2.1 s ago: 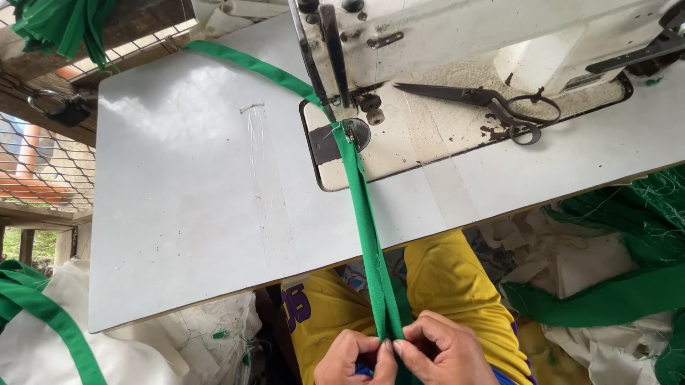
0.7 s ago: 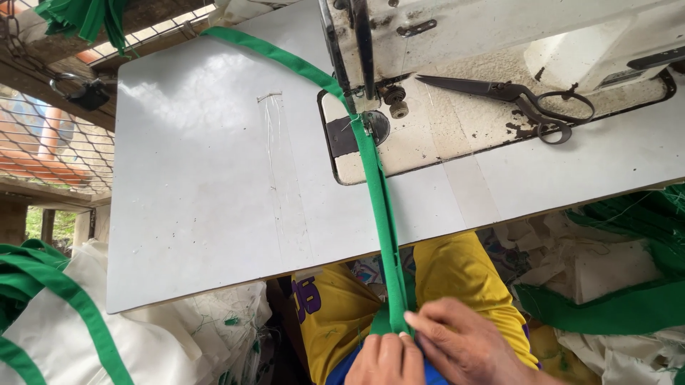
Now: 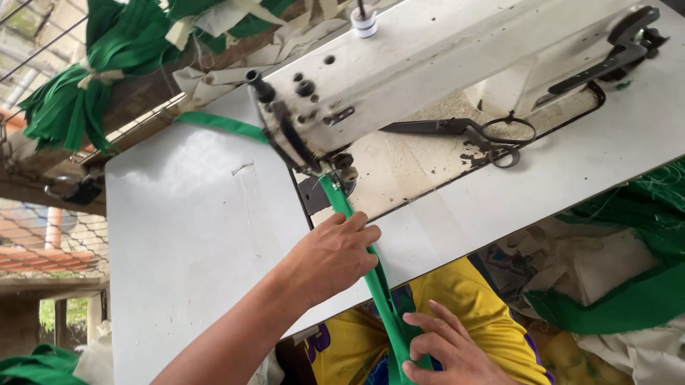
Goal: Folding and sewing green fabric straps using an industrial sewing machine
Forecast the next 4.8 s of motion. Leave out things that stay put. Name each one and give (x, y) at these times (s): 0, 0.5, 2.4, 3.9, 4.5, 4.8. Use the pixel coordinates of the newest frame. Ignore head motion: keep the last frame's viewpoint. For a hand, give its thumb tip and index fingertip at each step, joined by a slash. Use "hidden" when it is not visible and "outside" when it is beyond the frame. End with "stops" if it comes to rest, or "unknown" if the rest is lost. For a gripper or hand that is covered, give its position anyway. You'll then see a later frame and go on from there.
green fabric strap: (342, 207) (344, 207) (353, 230) (350, 219) (350, 220) (346, 212)
left hand: (361, 258)/(348, 273) (359, 253)/(351, 268) (351, 222)/(346, 209) (381, 269)/(364, 241) (369, 259)/(355, 235) (362, 247)/(351, 222)
right hand: (408, 370)/(399, 366) (409, 363)/(409, 354) (424, 368)/(404, 354) (421, 373)/(402, 355) (411, 360)/(391, 361) (389, 343)/(383, 339)

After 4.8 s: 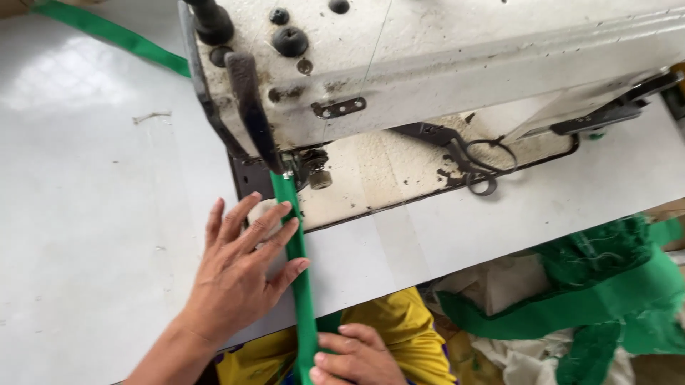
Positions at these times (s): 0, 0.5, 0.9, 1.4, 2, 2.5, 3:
left hand: (304, 262)/(294, 227) (306, 276)/(299, 251) (294, 241)/(289, 216) (299, 277)/(292, 253) (294, 238)/(286, 217) (296, 248)/(283, 237) (287, 242)/(284, 234)
right hand: (316, 381)/(309, 378) outside/(320, 379) (321, 351)/(306, 333) (322, 361)/(302, 337) (307, 294)/(296, 282) (310, 279)/(298, 271) (302, 267)/(294, 259)

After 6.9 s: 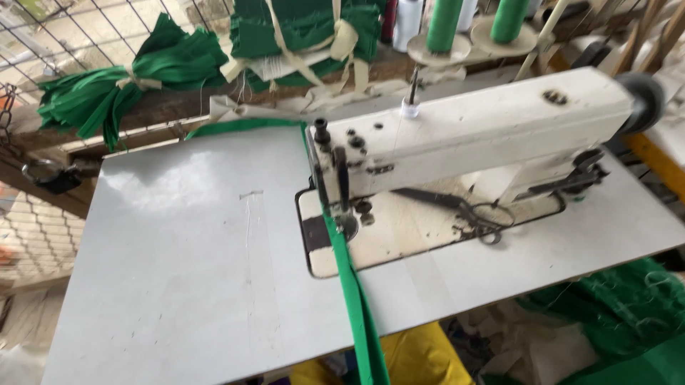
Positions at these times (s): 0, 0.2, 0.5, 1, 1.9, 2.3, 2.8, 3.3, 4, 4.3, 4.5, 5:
green fabric strap: hidden (352, 279) (352, 283) (349, 286) (349, 291) (347, 291) (350, 286) (350, 266) (350, 263) (349, 265) (343, 259) (342, 258)

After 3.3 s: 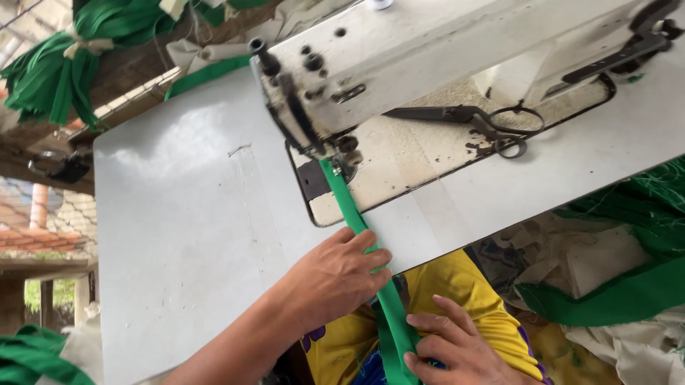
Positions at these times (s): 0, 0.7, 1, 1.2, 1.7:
right hand: (411, 367)/(404, 359) (419, 360)/(421, 359) (433, 346)/(440, 344) (426, 340)/(432, 336) (416, 357)/(419, 353)

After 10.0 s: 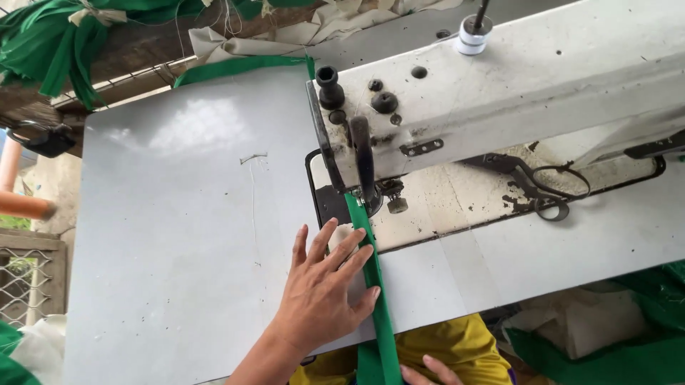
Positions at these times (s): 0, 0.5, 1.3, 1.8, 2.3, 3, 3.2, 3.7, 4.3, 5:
left hand: (377, 289)/(370, 251) (371, 263)/(366, 227) (384, 297)/(374, 261) (378, 277)/(375, 241) (375, 289)/(366, 260) (376, 294)/(374, 268) (376, 297)/(367, 273) (380, 301)/(369, 273) (371, 284)/(361, 264) (370, 264)/(361, 243)

